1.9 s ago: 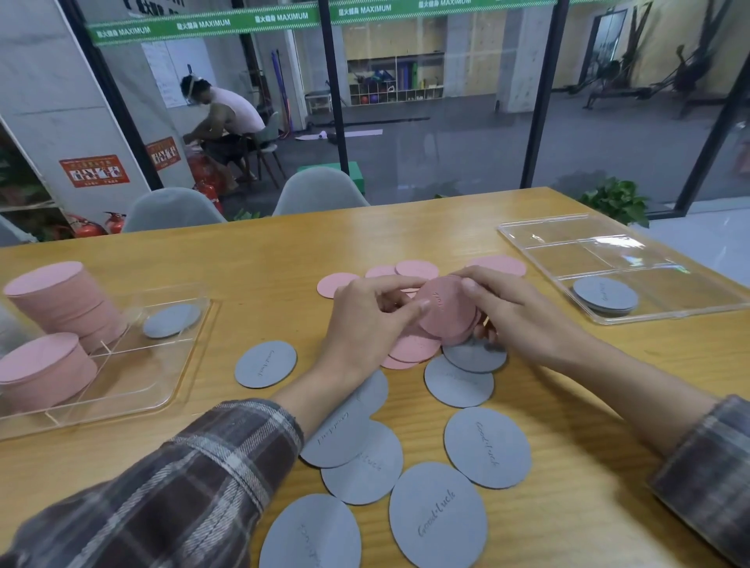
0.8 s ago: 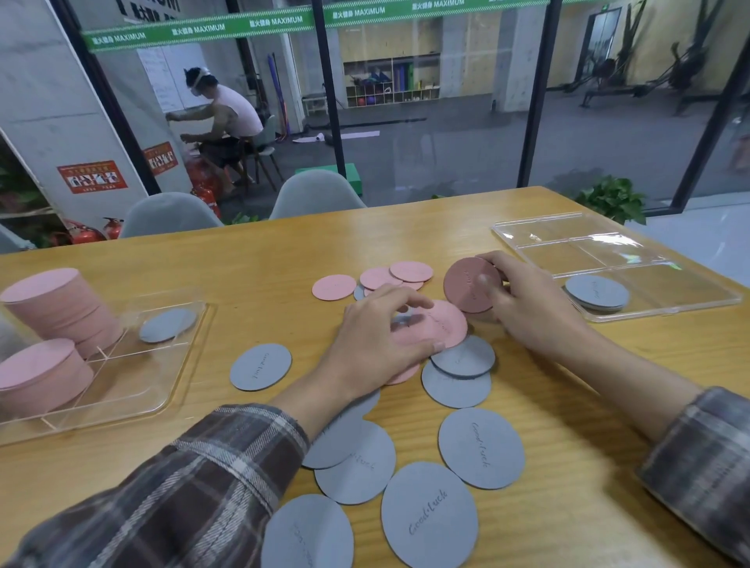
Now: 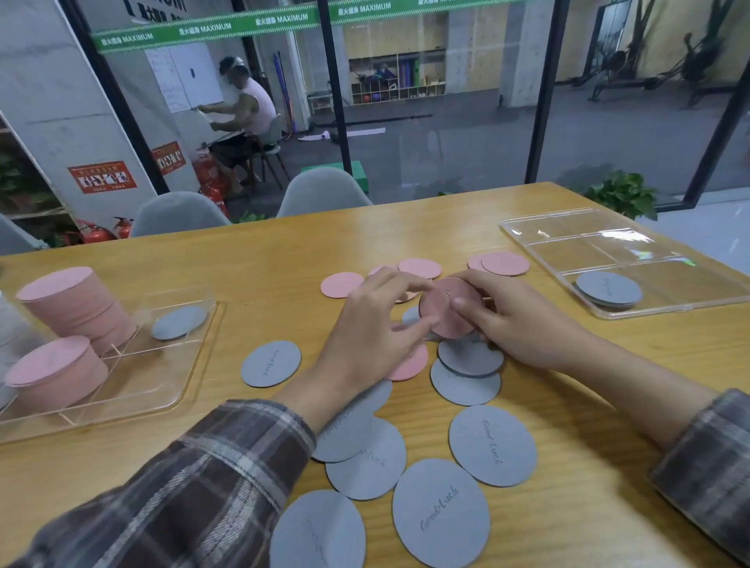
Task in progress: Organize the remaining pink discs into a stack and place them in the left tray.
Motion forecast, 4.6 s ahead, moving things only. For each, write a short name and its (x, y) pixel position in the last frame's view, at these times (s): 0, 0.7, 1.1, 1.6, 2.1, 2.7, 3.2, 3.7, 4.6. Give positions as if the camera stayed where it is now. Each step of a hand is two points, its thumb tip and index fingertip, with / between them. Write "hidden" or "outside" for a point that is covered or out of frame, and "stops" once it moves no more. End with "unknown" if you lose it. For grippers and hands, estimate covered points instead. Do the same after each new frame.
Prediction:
stack of pink discs: (450, 308) (441, 306) (440, 307) (424, 310) (446, 299) (431, 313) (428, 316) (428, 318) (437, 308)
pink disc: (408, 362) (389, 362) (413, 327) (416, 314) hidden hidden hidden hidden hidden
pink disc: hidden hidden (398, 355) (398, 355) (395, 343) (414, 332) (423, 319) (424, 321) hidden
pink disc: (342, 285) (342, 285) (342, 285) (342, 285) (342, 285) (342, 285) (342, 285) (342, 285) (361, 307)
left hand: (432, 320)/(431, 292) (398, 346)/(392, 333) (392, 325)/(392, 307) (393, 316)/(391, 326) (408, 350)/(389, 323) (404, 313)/(415, 296) (404, 322)/(396, 307) (407, 315)/(400, 298) (366, 316)/(356, 310)
right hand: (455, 298)/(440, 291) (451, 297)/(434, 273) (454, 290)/(426, 293) (435, 290)/(422, 303) (460, 288)/(448, 286) (444, 294)/(416, 298) (449, 290)/(421, 288) (432, 310)/(413, 285) (449, 296)/(437, 281)

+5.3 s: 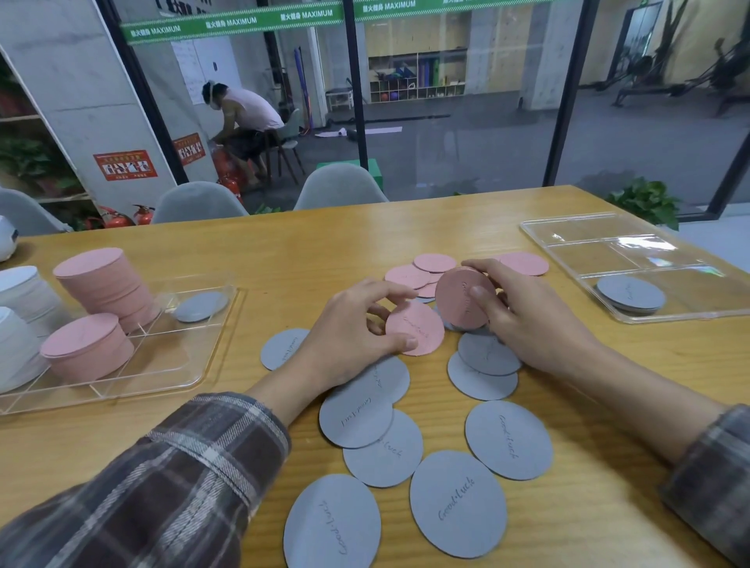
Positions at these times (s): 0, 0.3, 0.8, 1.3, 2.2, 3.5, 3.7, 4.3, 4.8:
stack of pink discs: (464, 297) (460, 299) (443, 313) (475, 287) (482, 281) (491, 280) stops
pink disc: (415, 328) (431, 321) (440, 313) hidden hidden hidden hidden hidden hidden
pink disc: (407, 276) (407, 276) (407, 276) (411, 275) (417, 310) hidden hidden hidden hidden
pink disc: (435, 262) (435, 262) (435, 262) (435, 262) (435, 262) (435, 262) (435, 262) (441, 308) (435, 305)
pink disc: hidden hidden hidden (434, 286) (434, 286) (432, 287) (435, 285) (416, 339) (416, 339)
left hand: (411, 341)/(414, 296) (422, 330)/(413, 301) (433, 316)/(420, 290) (420, 290)/(409, 276) (424, 314)/(422, 282) (437, 294)/(429, 255) (439, 295)/(437, 266) (439, 321)/(426, 314) (441, 319)/(423, 301)
right hand: (476, 286)/(462, 262) (474, 285)/(451, 265) (445, 307)/(431, 272) (491, 285)/(471, 253) (497, 276)/(479, 249) (502, 274)/(493, 247) (504, 274)/(496, 248) (502, 282)/(489, 249) (501, 278)/(494, 239)

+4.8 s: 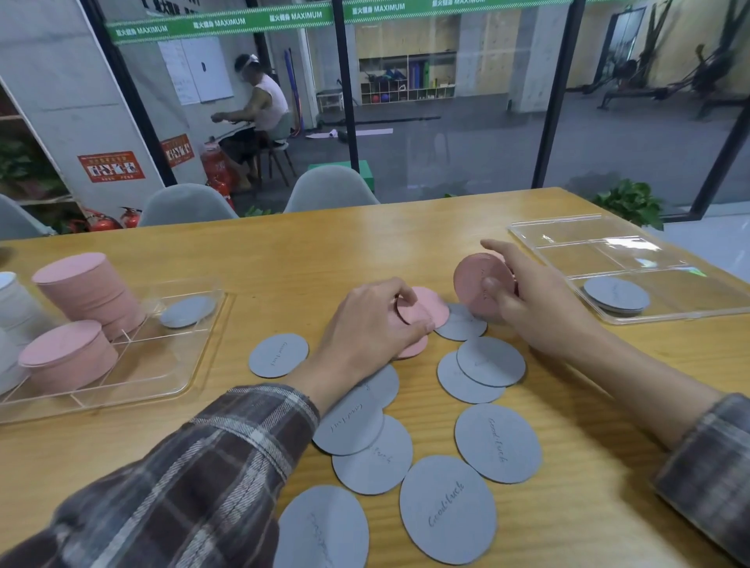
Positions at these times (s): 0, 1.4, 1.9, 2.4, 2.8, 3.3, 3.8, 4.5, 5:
stack of pink discs: (482, 283) (454, 298) (455, 297) (448, 301) (455, 298) (457, 298) (451, 300) (443, 301) (501, 288)
pink disc: (424, 308) (400, 315) (434, 311) (447, 301) hidden hidden hidden hidden hidden
pink disc: (411, 344) (411, 344) (411, 344) (411, 344) (403, 339) (397, 323) (426, 314) (440, 302) hidden
left hand: (430, 322)/(412, 304) (412, 320)/(391, 300) (417, 300)/(417, 289) (419, 308)/(406, 300) (416, 332)/(411, 314) (397, 303)/(414, 289) (419, 307)/(417, 287) (422, 299)/(430, 282) (436, 300)/(432, 289)
right hand: (489, 281)/(482, 241) (468, 295)/(455, 259) (468, 284)/(453, 255) (458, 292)/(447, 255) (465, 294)/(456, 255) (466, 289)/(459, 252) (462, 284)/(442, 258) (454, 302)/(450, 253) (513, 277)/(499, 256)

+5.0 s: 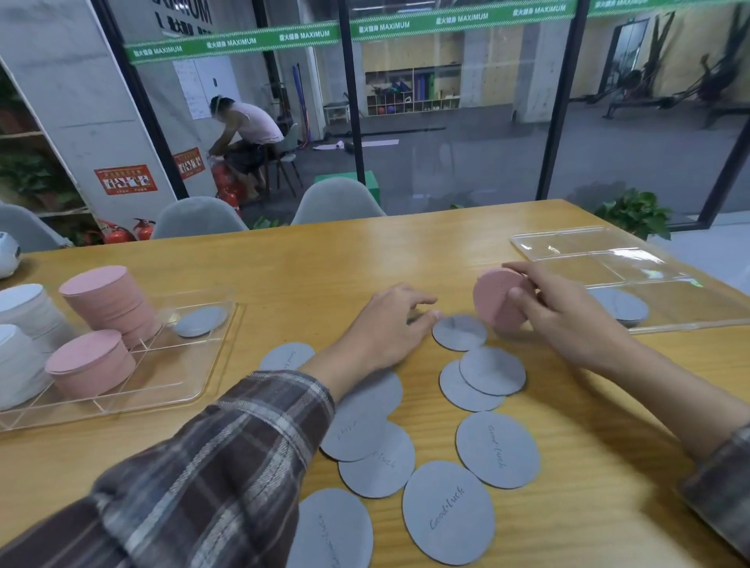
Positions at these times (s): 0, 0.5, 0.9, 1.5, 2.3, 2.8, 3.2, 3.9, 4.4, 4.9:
stack of pink discs: (502, 299) (551, 307) (543, 307) (482, 303) (449, 294) (444, 300) (415, 314) (431, 309) (438, 305) (423, 312)
pink disc: (517, 276) (522, 274) (495, 287) (416, 303) (397, 307) (391, 322) (406, 318) hidden hidden hidden
pink disc: (493, 281) (502, 283) hidden hidden hidden hidden hidden (386, 316) (383, 319) (391, 331)
left hand: (439, 310)/(435, 299) (500, 291)/(503, 268) (483, 293)/(473, 297) (421, 312)/(394, 313) (388, 311)/(385, 279) (383, 309)/(382, 298) (398, 311)/(388, 304) (381, 315)/(380, 321) (393, 326)/(376, 316) (388, 323)/(377, 310)
right hand: (513, 289)/(499, 268) (564, 293)/(549, 280) (556, 293)/(540, 282) (494, 293)/(483, 269) (460, 287)/(453, 266) (452, 293)/(441, 260) (438, 293)/(415, 267) (441, 306)/(431, 263) (449, 301)/(445, 261) (435, 302)/(418, 268)

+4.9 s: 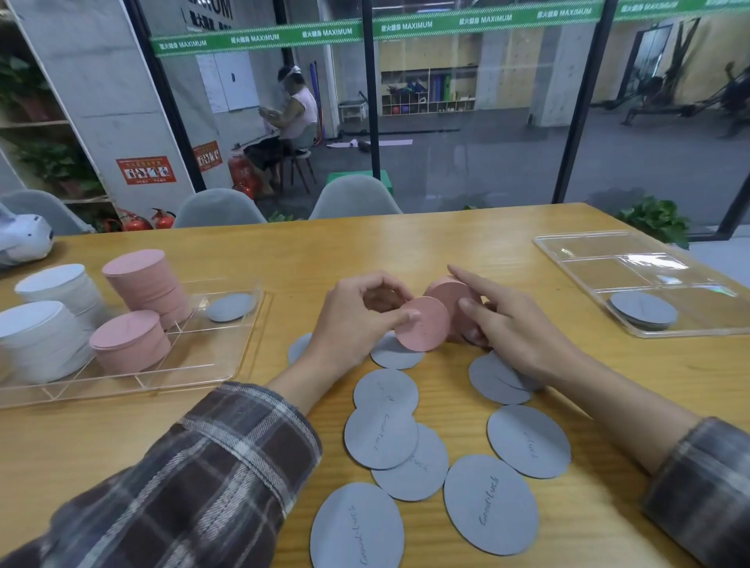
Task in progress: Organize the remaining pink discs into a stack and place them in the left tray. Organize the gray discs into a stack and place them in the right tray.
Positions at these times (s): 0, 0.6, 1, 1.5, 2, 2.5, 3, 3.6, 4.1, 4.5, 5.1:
stack of pink discs: (452, 307) (406, 319) (403, 318) (403, 328) (272, 312) (142, 306) (128, 315) (123, 315) (113, 318) stops
pink disc: (422, 323) (403, 321) hidden hidden hidden hidden hidden hidden hidden hidden hidden
gray disc: (301, 348) (301, 348) (301, 348) (301, 348) (301, 348) (301, 348) (301, 348) (301, 348) (301, 348) (328, 345) (347, 342)
left hand: (418, 316)/(408, 303) (402, 309)/(376, 305) (391, 317)/(385, 283) (385, 332)/(387, 294) (243, 303)/(247, 296) (99, 297)/(106, 299) (114, 325)/(93, 291) (132, 324)/(88, 285) (208, 324)/(202, 284) (344, 349)/(328, 326) (353, 328)/(355, 316)
right hand: (465, 298)/(449, 263) (412, 318)/(403, 274) (411, 319)/(404, 277) (420, 328)/(402, 302) (278, 301)/(279, 289) (144, 296)/(154, 305) (134, 303)/(149, 321) (123, 297)/(144, 320) (227, 304)/(220, 294) (378, 330)/(365, 319) (412, 328)/(403, 314)

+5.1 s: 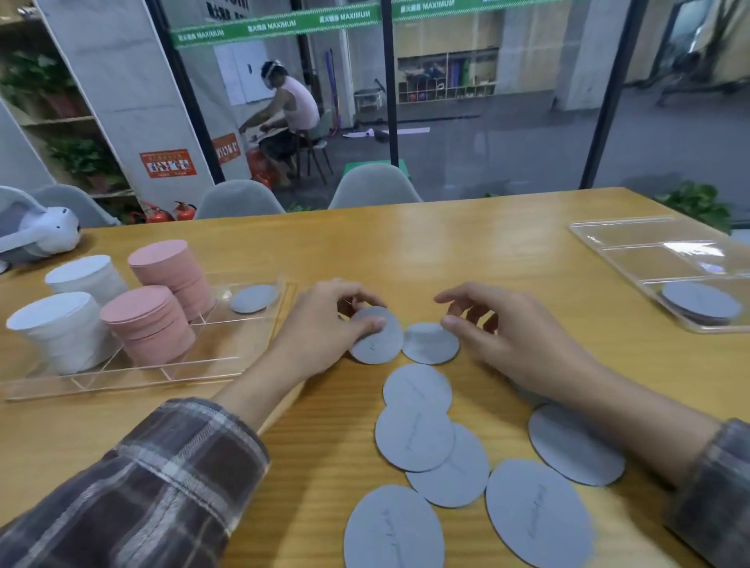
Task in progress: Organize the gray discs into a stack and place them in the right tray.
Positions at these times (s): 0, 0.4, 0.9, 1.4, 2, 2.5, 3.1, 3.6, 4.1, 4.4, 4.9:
gray disc: (375, 335) (445, 316) (461, 299) (440, 333) (448, 327) (448, 324) (452, 318) (441, 325) (443, 333) (453, 322) (448, 321)
gray disc: (430, 343) (430, 343) (420, 341) (428, 337) (449, 327) hidden hidden hidden hidden hidden hidden
gray disc: (417, 388) (417, 388) (417, 388) (417, 388) (404, 381) (423, 325) (451, 319) hidden hidden hidden hidden
gray disc: (415, 434) (415, 434) (415, 434) (415, 434) (415, 434) (415, 434) (411, 443) (411, 376) (437, 336) (451, 323) hidden
gray disc: (450, 467) (450, 467) (450, 467) (450, 467) (450, 467) (450, 467) (450, 467) (450, 467) (450, 467) (437, 450) (427, 365)
left hand: (382, 320)/(384, 308) (413, 303)/(411, 294) (412, 338)/(413, 316) (423, 317)/(422, 290) (415, 365)/(409, 356) (412, 331)/(409, 304) (422, 423)/(413, 372) (409, 358)/(402, 344) (439, 345)/(414, 338) (452, 441)/(464, 396) (414, 348)/(405, 337)
right hand: (446, 321)/(436, 306) (450, 311)/(453, 317) (478, 293)/(466, 291) (437, 325)/(432, 330) (456, 317)/(453, 315) (450, 306)/(437, 316) (463, 307)/(457, 310) (457, 312)/(440, 315) (447, 324)/(433, 318) (462, 313)/(450, 305) (464, 309)/(447, 315)

